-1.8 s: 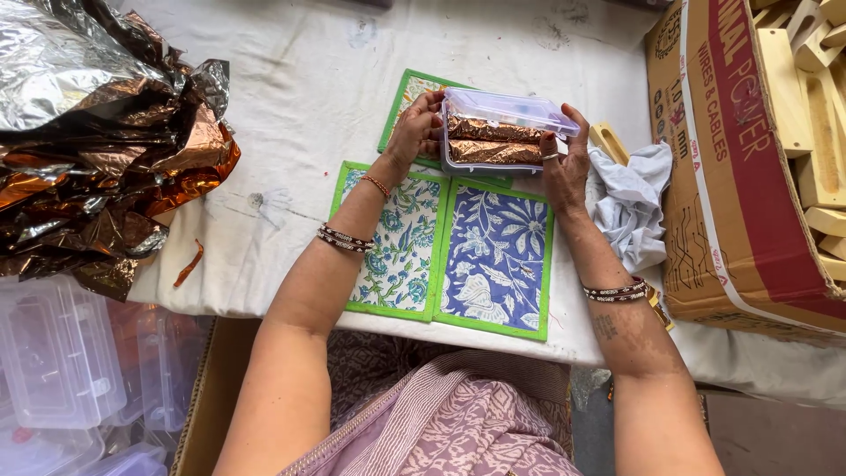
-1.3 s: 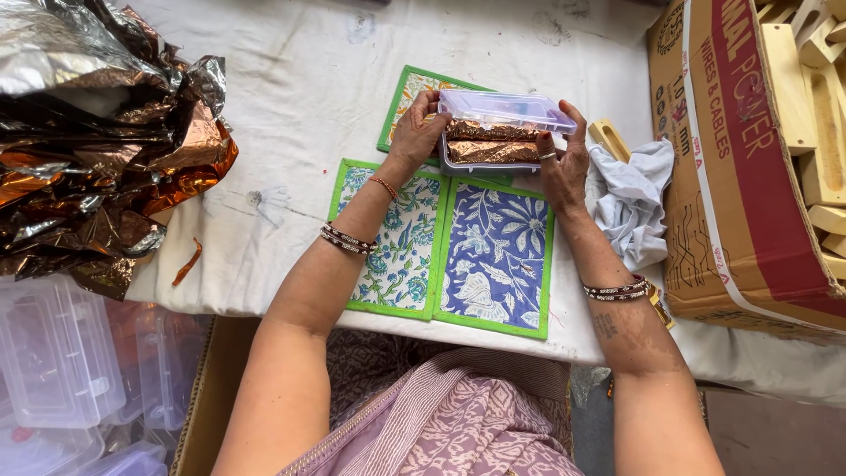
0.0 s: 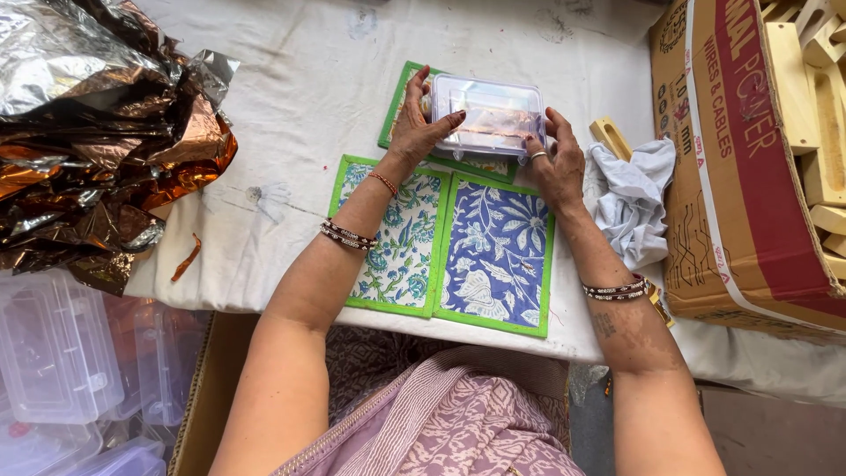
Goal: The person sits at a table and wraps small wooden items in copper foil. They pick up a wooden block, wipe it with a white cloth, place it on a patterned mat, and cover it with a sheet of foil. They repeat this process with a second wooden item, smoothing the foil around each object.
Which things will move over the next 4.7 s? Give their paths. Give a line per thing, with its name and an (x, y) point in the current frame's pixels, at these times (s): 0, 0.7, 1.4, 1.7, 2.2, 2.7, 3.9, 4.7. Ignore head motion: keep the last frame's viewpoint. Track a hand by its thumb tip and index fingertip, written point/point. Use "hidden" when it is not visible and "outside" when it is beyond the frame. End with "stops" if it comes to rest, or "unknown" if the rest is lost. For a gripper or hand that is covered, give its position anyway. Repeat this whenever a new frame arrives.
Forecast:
white wiping cloth: (631, 201) (631, 201) (631, 201) (631, 201) (631, 201) (631, 201) (625, 188) (421, 133)
left hand: (465, 116)/(423, 65) (455, 98)/(438, 66) (454, 111)/(435, 77) (459, 108)/(437, 81) (483, 159)/(472, 97) (465, 107)/(426, 81) (462, 112)/(416, 82) (452, 125)/(447, 109)
right hand: (531, 141)/(550, 110) (547, 127)/(549, 111) (501, 157)/(527, 108) (494, 164)/(499, 131) (502, 162)/(509, 129) (495, 165)/(508, 134) (629, 208)/(624, 187) (437, 111)/(427, 89)

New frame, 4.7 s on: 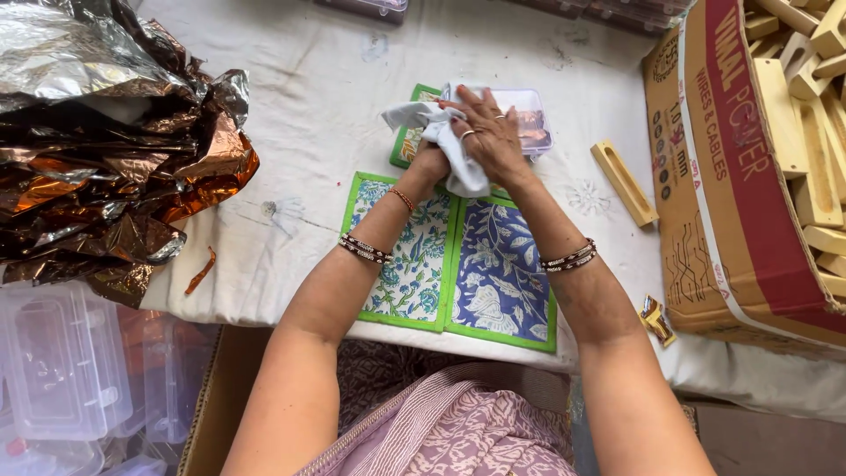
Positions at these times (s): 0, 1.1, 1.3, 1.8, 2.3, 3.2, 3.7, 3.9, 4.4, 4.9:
clear plastic box with foil-wrapped items: (502, 124) (500, 119) (500, 119) (491, 121) (495, 128) (511, 136) (515, 158) (514, 155) (509, 148) (487, 127)
white wiping cloth: (443, 143) (494, 139) (481, 131) (545, 121) (538, 124) (557, 123) (567, 128) (584, 139) (578, 150) (556, 153)
left hand: (465, 136)/(459, 121) (481, 156)/(486, 127) (483, 149)/(488, 128) (449, 119)/(424, 109) (468, 143)/(438, 92) (493, 154)/(458, 96) (501, 142)/(490, 114) (486, 134)/(481, 114) (469, 120)/(468, 113) (441, 109)/(441, 104)
right hand: (455, 123)/(445, 101) (498, 150)/(503, 139) (460, 182)/(474, 141) (551, 111)/(573, 91) (545, 116)/(561, 96) (551, 111)/(560, 96) (548, 123)/(571, 106) (583, 119)/(577, 119) (578, 126)/(548, 118) (568, 129)/(543, 119)

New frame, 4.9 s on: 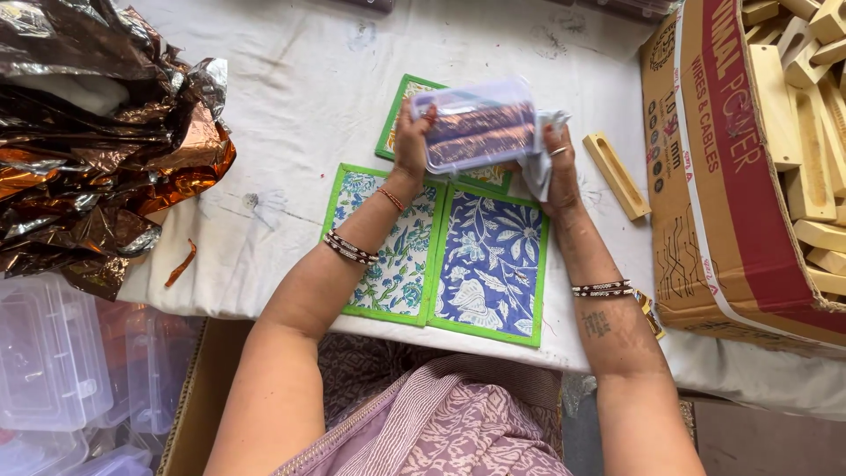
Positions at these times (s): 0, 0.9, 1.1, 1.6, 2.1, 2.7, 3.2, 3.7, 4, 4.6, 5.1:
clear plastic box with foil-wrapped items: (476, 126) (496, 152) (503, 150) (485, 122) (493, 127) (506, 102) (446, 53) outside outside outside outside
white wiping cloth: (543, 153) (532, 127) (570, 130) (561, 150) (583, 144) stops
left hand: (429, 106)/(430, 101) (475, 137)/(464, 121) (474, 132)/(464, 116) (435, 105)/(431, 84) (448, 110)/(429, 86) (469, 126)/(458, 120) (400, 63)/(389, 71) outside/(326, 9) outside outside outside
right hand: (556, 129)/(532, 118) (517, 132)/(531, 114) (566, 124)/(574, 120) (554, 129)/(582, 113) (538, 130)/(540, 119) (551, 124)/(561, 112) (544, 124)/(534, 121) (533, 129)/(528, 129) (530, 129)/(524, 132) (524, 134)/(520, 137) (522, 132)/(518, 137)

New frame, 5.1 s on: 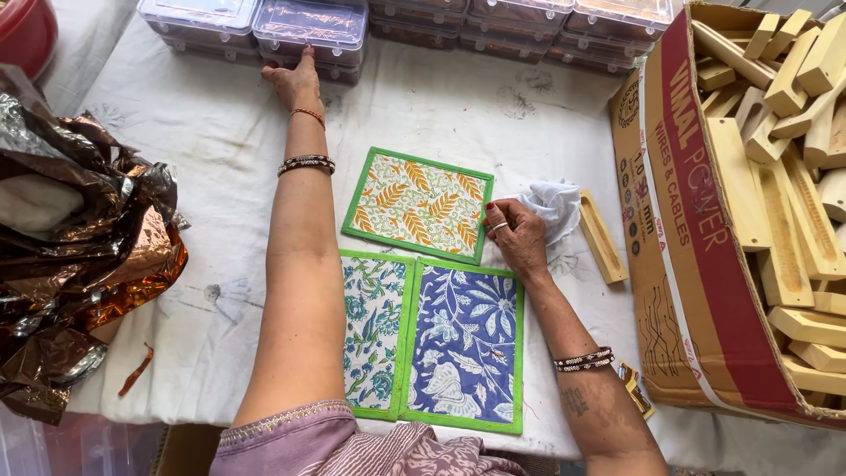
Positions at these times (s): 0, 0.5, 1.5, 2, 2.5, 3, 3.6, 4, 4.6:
clear plastic box with foil-wrapped items: (311, 26) (314, 34) (311, 54) (309, 66) stops
grooved wooden block: hidden hidden hidden hidden hidden (803, 95) (814, 101) (664, 105) (435, 229)
left hand: (310, 47)/(271, 64) (310, 52)/(280, 61) (454, 281)/(453, 247) (449, 268)/(451, 247) (450, 271)/(453, 252) (450, 273)/(454, 254) (450, 276)/(454, 256) (455, 277)/(458, 234) (454, 264)/(450, 223)
right hand: (488, 207)/(486, 210) (489, 205)/(485, 208) (487, 212)/(483, 214) (487, 281)/(494, 246) (719, 122)/(757, 108) outside/(843, 100) (841, 102)/outside (739, 96)/(735, 90) (790, 78)/(795, 84)

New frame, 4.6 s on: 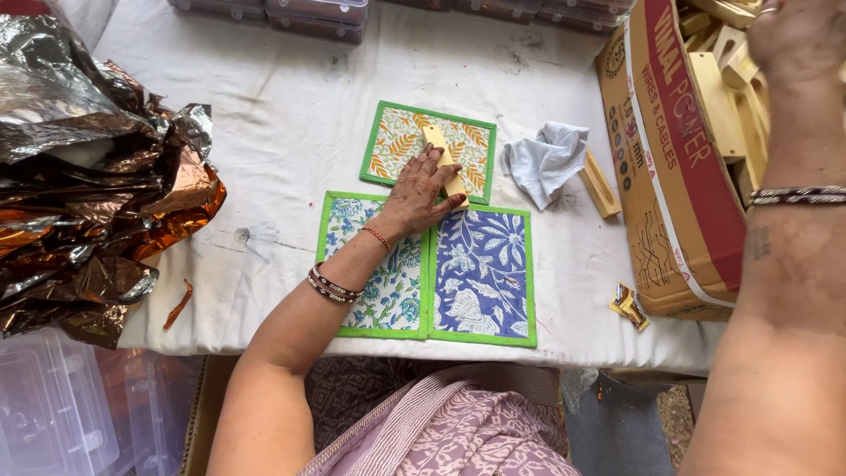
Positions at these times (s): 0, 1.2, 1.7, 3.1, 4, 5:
white wiping cloth: (546, 161) (546, 161) (546, 161) (558, 179) (483, 150) (474, 150)
grooved wooden block: hidden hidden (482, 80) (445, 159) (444, 168) (444, 169)
left hand: (463, 197)/(457, 161) (462, 186)/(459, 163) (434, 152)/(410, 115) (434, 179)/(423, 153) (441, 186)/(430, 140) (447, 185)/(430, 160)
right hand: outside/(777, 6) (720, 19)/outside (523, 41)/(522, 34) (516, 155)/(531, 146) (492, 144)/(491, 132) (488, 141)/(491, 129)

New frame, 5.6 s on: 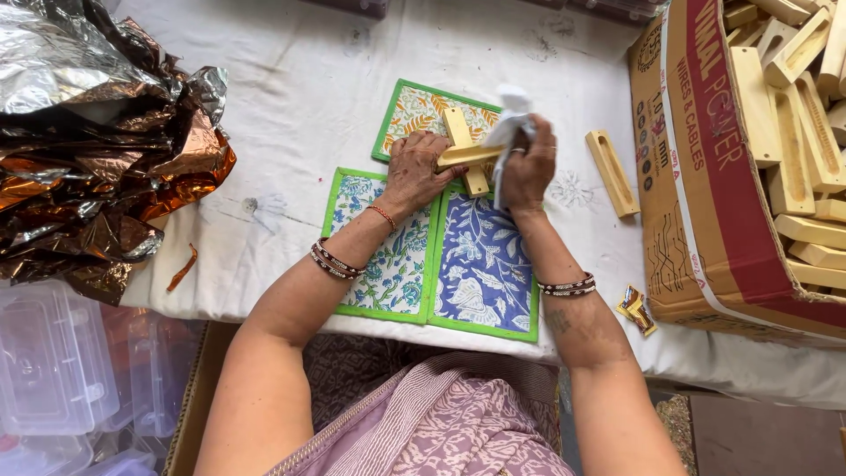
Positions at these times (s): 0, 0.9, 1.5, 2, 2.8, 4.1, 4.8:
white wiping cloth: (509, 132) (480, 149) (447, 151) (527, 139) (530, 132) (515, 139) (533, 132)
grooved wooden block: (465, 148) (464, 148) (504, 168) (477, 163) stops
grooved wooden block: (469, 155) (409, 107) stops
left hand: (465, 168)/(448, 150) (480, 196)/(449, 145) (462, 176)/(453, 148) (464, 169)/(450, 158) (467, 171)/(451, 156) (454, 157)/(443, 147) (449, 143)/(438, 147)
right hand: (520, 132)/(525, 121) (487, 143)/(488, 131) (451, 158)/(452, 143) (544, 134)/(547, 113) (535, 132)/(540, 117) (517, 136)/(525, 121) (545, 138)/(549, 123)

